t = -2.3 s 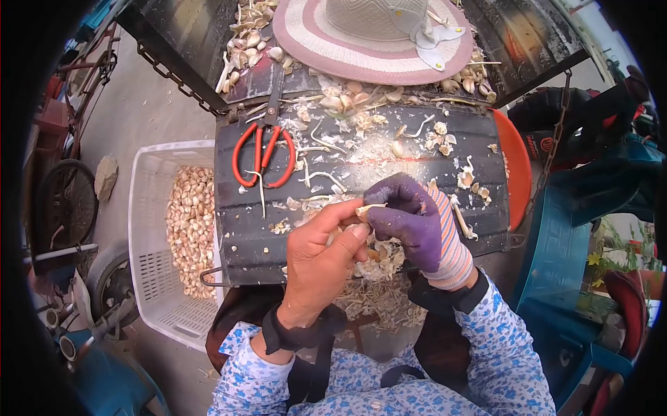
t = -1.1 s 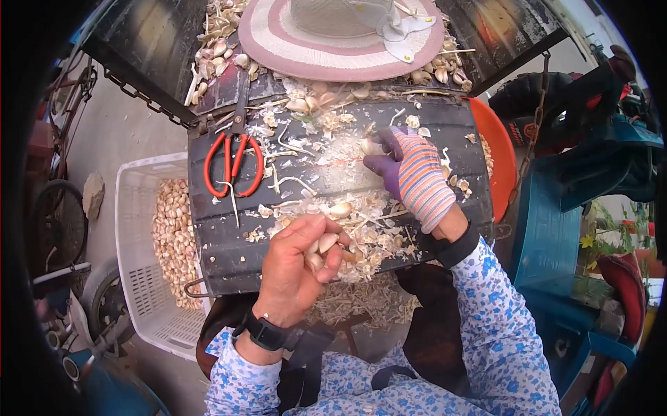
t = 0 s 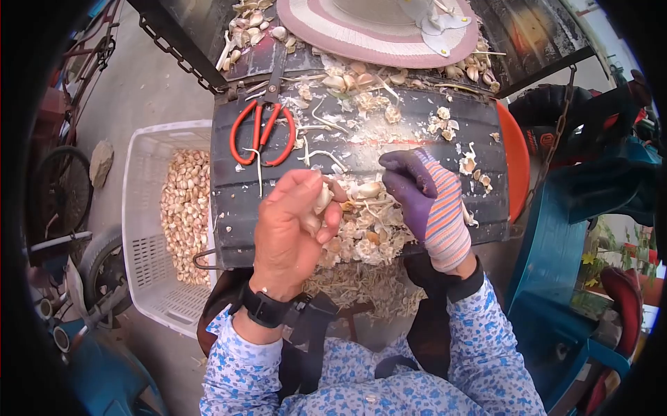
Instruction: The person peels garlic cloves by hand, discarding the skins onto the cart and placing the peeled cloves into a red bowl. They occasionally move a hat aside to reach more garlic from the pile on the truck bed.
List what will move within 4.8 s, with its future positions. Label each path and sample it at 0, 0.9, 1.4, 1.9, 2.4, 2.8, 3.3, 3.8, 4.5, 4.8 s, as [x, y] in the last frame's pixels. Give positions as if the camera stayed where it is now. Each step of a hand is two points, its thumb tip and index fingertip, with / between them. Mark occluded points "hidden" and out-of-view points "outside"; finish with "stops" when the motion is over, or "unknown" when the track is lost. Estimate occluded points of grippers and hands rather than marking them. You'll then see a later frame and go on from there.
handful of garlic cloves: [320, 203] [273, 194] [310, 208] [272, 205] [276, 207] [278, 210] [289, 213] [290, 214] [303, 213] [320, 223]
left hand: [309, 177]/[322, 183] [266, 159]/[280, 162] [293, 167]/[322, 186] [262, 167]/[280, 180] [270, 171]/[284, 183] [271, 175]/[287, 184] [275, 175]/[298, 185] [284, 176]/[301, 184] [297, 176]/[314, 187] [307, 185]/[324, 192]
right hand: [385, 184]/[382, 165] [375, 185]/[365, 167] [348, 193]/[349, 172] [342, 202]/[340, 189] [353, 179]/[353, 169] [338, 216]/[334, 192] [363, 180]/[361, 165] [376, 174]/[382, 166] [363, 197]/[363, 181] [382, 182]/[381, 164]

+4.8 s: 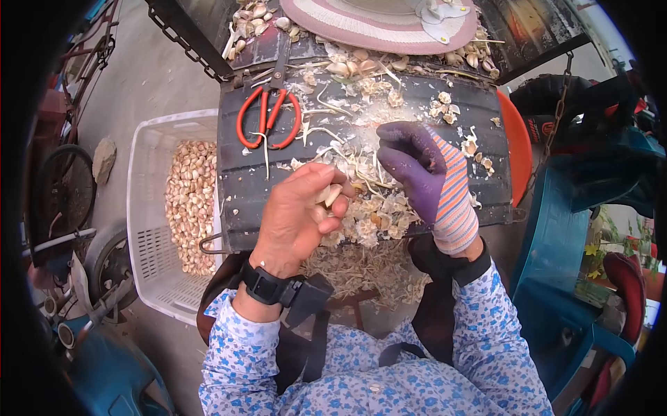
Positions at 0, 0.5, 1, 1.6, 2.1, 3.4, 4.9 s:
pink and white sun hat: [378, 18] [378, 18] [378, 18] [378, 18] [378, 18] outside outside
pile of garlic skins: [375, 208] [375, 208] [396, 217] [392, 205] [393, 242] hidden hidden
left hand: [315, 162]/[331, 169] [139, 191]/[125, 187] [354, 208]/[345, 175] [363, 182]/[338, 143] [381, 212]/[394, 181] outside/[343, 9] outside
right hand: [387, 157]/[386, 141] [484, 143]/[490, 133] [429, 234]/[430, 216] [456, 163]/[473, 140] [394, 222]/[392, 193] [444, 33]/[432, 35] [482, 66]/[492, 45]

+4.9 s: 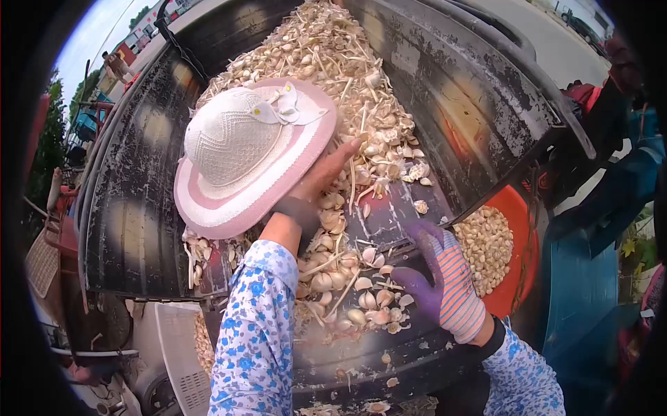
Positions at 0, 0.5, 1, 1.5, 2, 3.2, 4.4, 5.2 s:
pink and white sun hat: [250, 151] [253, 178] [233, 189] [248, 133] [286, 292] stops
left hand: [360, 148]/[340, 130] [371, 266]/[366, 236] [215, 238]/[215, 237] [214, 164]/[208, 146] [250, 171]/[241, 162] [232, 410]/[218, 378] outside [326, 398]/[331, 397]
right hand: [394, 274]/[409, 226] [392, 241]/[402, 213] [338, 316]/[338, 282] [385, 262]/[385, 240] [391, 256]/[389, 240] [381, 360]/[395, 331] [339, 377]/[337, 363] [332, 408]/[329, 400]

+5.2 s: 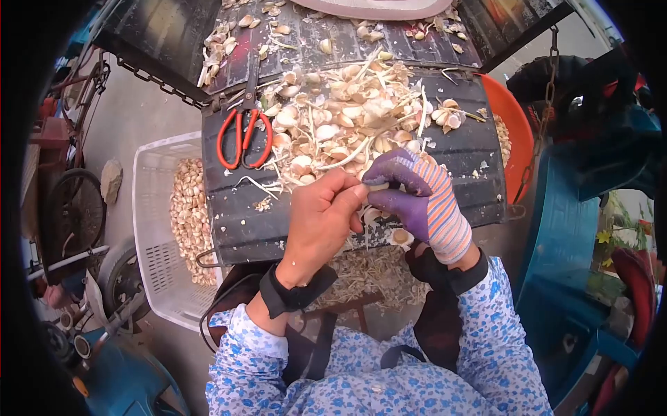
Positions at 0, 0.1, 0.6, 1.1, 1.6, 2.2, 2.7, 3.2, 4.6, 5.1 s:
garlic clove: [377, 187] [380, 186] [393, 189] [391, 204] [446, 176] [450, 163] [447, 158] [451, 152] [460, 158] hidden
handful of garlic cloves: hidden hidden hidden hidden hidden hidden hidden hidden [412, 174] [436, 188]
left hand: [362, 187]/[366, 190] [366, 190]/[369, 197] [381, 190]/[392, 201] [405, 257]/[410, 256] [369, 212]/[370, 204] [404, 226]/[420, 196] [417, 215]/[422, 195] [411, 193]/[413, 184] [407, 169]/[416, 157] [433, 202]/[436, 178]
right hand: [374, 194]/[373, 177] [381, 194]/[381, 179] [403, 191]/[402, 176] [416, 196]/[408, 186] [451, 153]/[434, 160] [448, 166]/[438, 148] [461, 145]/[443, 152] [452, 156]/[438, 139] [472, 157]/[458, 161] [521, 136]/[506, 130]

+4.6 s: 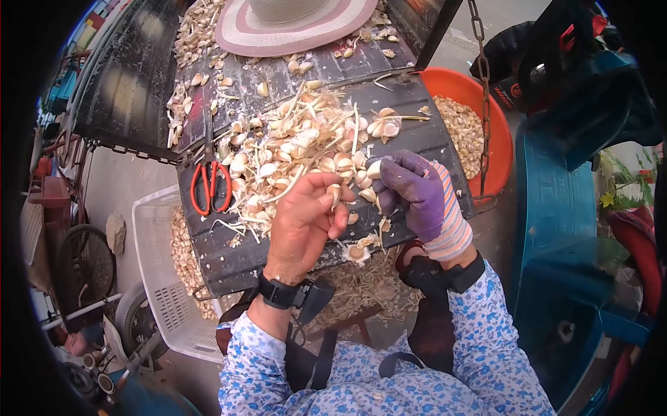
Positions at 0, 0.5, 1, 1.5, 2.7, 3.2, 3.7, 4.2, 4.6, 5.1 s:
handful of garlic cloves: [333, 196] [333, 209] hidden hidden [316, 224] [306, 236] [323, 216] [328, 225] [326, 222] [314, 230]
left hand: [326, 193]/[336, 179] [330, 222]/[334, 198] outside outside [293, 206]/[319, 207] [303, 201]/[314, 206] [344, 217]/[342, 195] [347, 227]/[351, 214] [346, 226]/[344, 216] [351, 368]/[355, 338]
right hand: [384, 166]/[377, 172] [458, 124]/[443, 123] [367, 206]/[367, 188] [347, 230]/[340, 211] [355, 191]/[342, 175] [376, 173]/[380, 158] [343, 204]/[342, 186] [337, 203]/[336, 191] [340, 177]/[341, 178] [377, 192]/[374, 175]

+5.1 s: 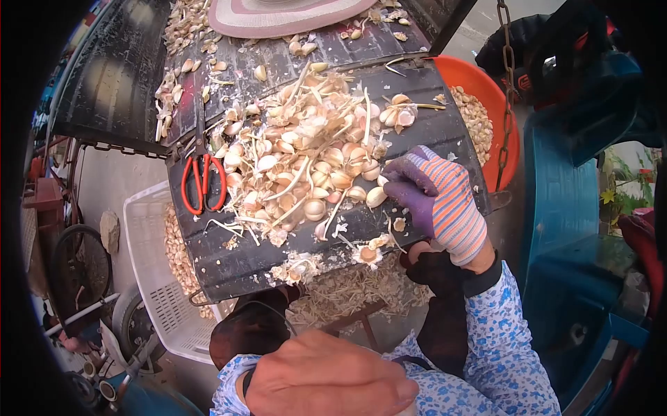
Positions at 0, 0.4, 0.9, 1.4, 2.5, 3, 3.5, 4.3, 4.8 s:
handful of garlic cloves: [325, 236] [314, 243] [300, 252] [338, 231] [301, 237] hidden hidden hidden hidden
garlic clove: [376, 197] [366, 198] [347, 199] [356, 218] [320, 224] hidden hidden hidden hidden
left hand: [384, 403]/[392, 375] outside [297, 214]/[315, 212] [364, 226]/[362, 216] [335, 238]/[323, 220] [140, 256]/[147, 257] [276, 254]/[270, 237] [295, 229]/[295, 224] [292, 230]/[292, 229]
right hand: [396, 189]/[393, 169] [374, 205]/[374, 189] [352, 217]/[349, 185] [368, 212]/[362, 198] [324, 231]/[322, 206] [486, 109]/[472, 110] [312, 217]/[307, 196] [321, 209]/[314, 192] [301, 231]/[297, 216]

